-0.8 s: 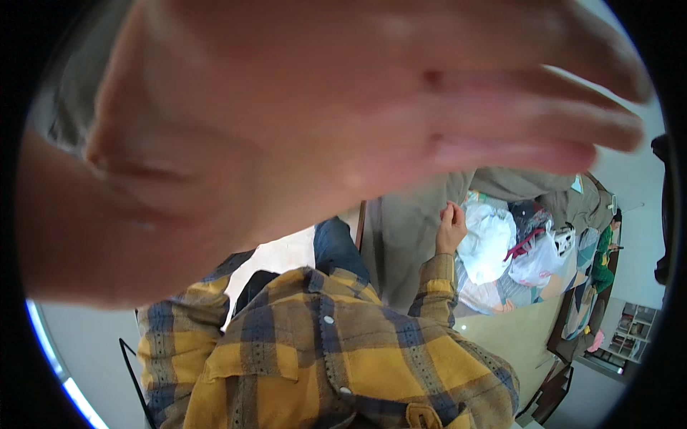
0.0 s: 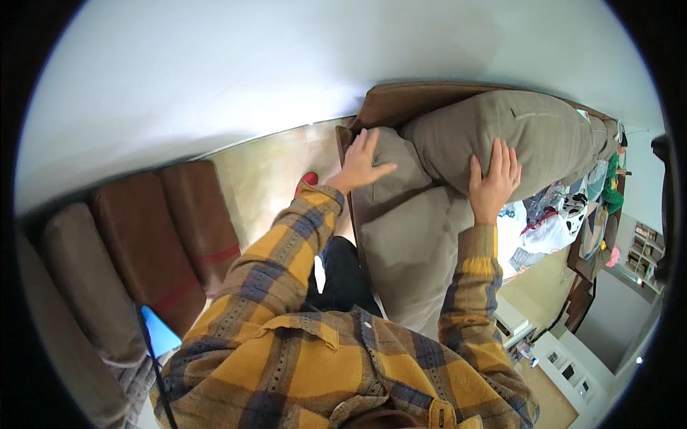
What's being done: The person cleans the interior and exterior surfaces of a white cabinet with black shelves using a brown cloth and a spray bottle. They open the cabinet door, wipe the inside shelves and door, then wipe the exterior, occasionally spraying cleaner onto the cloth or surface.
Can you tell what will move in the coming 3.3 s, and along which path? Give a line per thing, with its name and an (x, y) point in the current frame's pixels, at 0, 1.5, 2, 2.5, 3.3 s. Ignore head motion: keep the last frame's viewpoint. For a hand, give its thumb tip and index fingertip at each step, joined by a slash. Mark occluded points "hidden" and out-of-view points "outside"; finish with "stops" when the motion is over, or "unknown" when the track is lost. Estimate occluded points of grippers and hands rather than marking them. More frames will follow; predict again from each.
brown sofa with gray-brown cushions: (445, 182) (463, 175) (459, 168) (456, 181) (464, 202)
left hand: (394, 165)/(380, 133) (343, 137)/(349, 115) (350, 134)/(355, 123) (344, 145)/(349, 134) (358, 168)/(353, 149)
right hand: (475, 157)/(496, 137) (386, 103)/(387, 90) (384, 102)/(384, 96) (385, 114)/(387, 107) (379, 143)/(376, 127)

